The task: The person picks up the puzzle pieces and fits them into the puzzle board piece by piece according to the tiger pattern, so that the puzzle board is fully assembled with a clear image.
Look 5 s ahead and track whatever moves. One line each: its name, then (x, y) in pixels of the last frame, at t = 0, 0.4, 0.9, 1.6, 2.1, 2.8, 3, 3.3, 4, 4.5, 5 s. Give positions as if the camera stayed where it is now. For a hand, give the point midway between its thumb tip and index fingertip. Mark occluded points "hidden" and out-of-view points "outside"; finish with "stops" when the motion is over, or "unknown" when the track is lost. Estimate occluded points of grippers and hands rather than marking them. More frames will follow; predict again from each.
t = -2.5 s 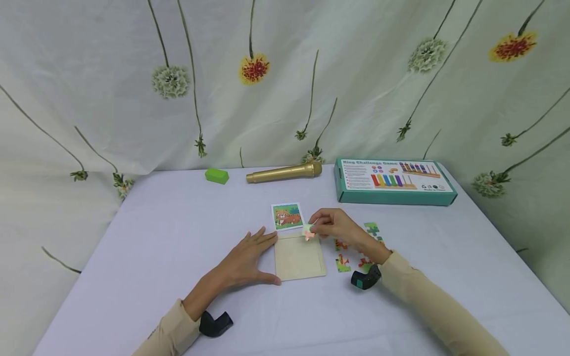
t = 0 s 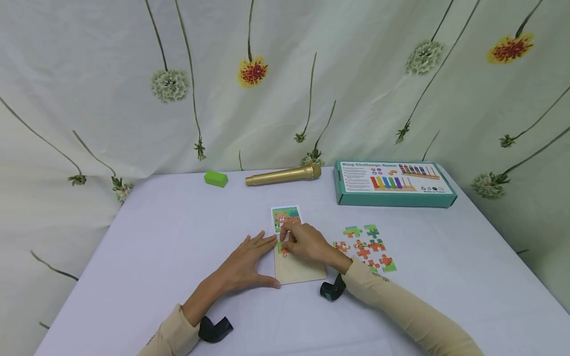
green and orange edge puzzle piece: (353, 231) (353, 231) (353, 231) (353, 231) (352, 232) (353, 231) (352, 231) (346, 229) (327, 228) (306, 240) (298, 243)
right hand: (271, 243) (273, 241) (281, 233) (337, 223) (341, 232) (341, 232) (341, 232) (336, 227) (319, 224) (298, 234) (289, 238)

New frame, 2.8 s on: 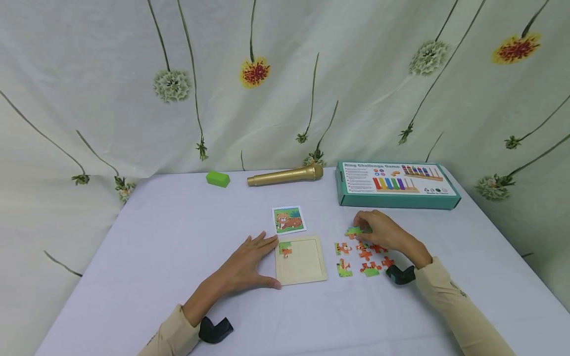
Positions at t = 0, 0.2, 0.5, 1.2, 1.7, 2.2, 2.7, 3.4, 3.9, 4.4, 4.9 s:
green and orange edge puzzle piece: (354, 232) (353, 232) (348, 229) (329, 229) (307, 241) (299, 244) stops
right hand: (343, 233) (342, 233) (338, 228) (320, 225) (299, 235) (291, 238) (289, 241) stops

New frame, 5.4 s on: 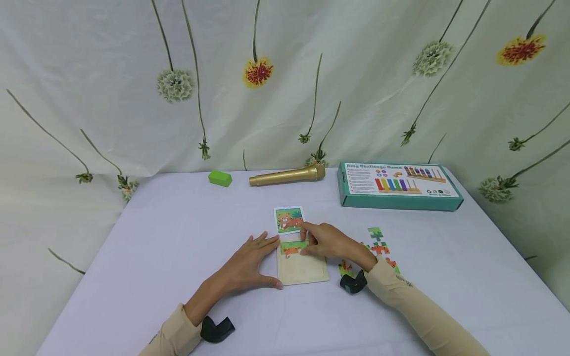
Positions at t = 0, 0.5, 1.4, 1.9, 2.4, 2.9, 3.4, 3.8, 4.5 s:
right hand: (290, 246) (304, 234) (358, 227) (364, 233) stops

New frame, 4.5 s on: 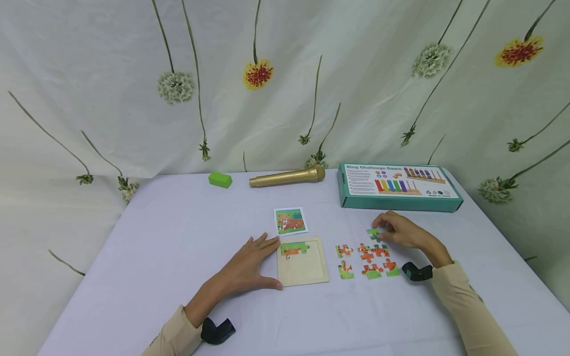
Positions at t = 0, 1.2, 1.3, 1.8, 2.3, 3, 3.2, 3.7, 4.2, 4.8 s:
green and teal corner puzzle piece: (375, 233) (373, 224) (372, 223) (360, 219) (326, 232) (313, 244) stops
right hand: (363, 232) (363, 221) (362, 220) (348, 215) (316, 227) (301, 240) stops

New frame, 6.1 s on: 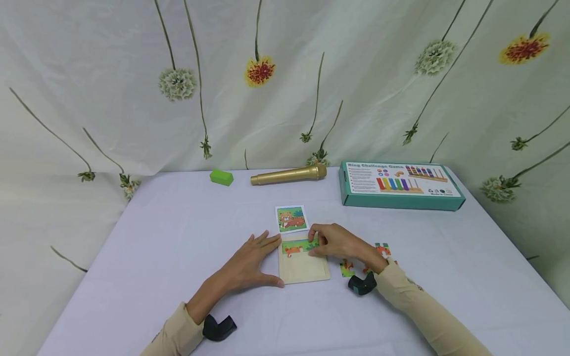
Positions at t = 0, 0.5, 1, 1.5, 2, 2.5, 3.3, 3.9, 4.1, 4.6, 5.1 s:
orange, white and green tiger face puzzle piece: (345, 249) (345, 249) (345, 249) (345, 248) (343, 249) (340, 244) (326, 236) (306, 249) (302, 252) (291, 258) (290, 258)
right hand: (298, 247) (312, 234) (336, 243) (335, 248) (333, 248) (329, 243) (317, 234) (298, 244) (293, 247) (282, 255) (280, 256)

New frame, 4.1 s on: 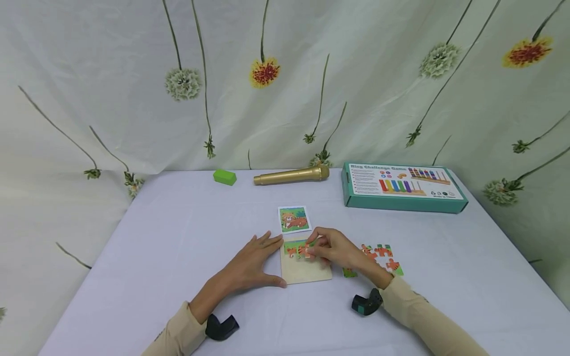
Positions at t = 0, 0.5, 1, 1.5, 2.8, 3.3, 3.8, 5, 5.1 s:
orange, white and green tiger face puzzle piece: (305, 252) (294, 258) stops
right hand: (296, 247) (285, 255) (283, 256) (283, 256) (283, 259) (283, 261) (282, 260) (293, 250) (300, 246)

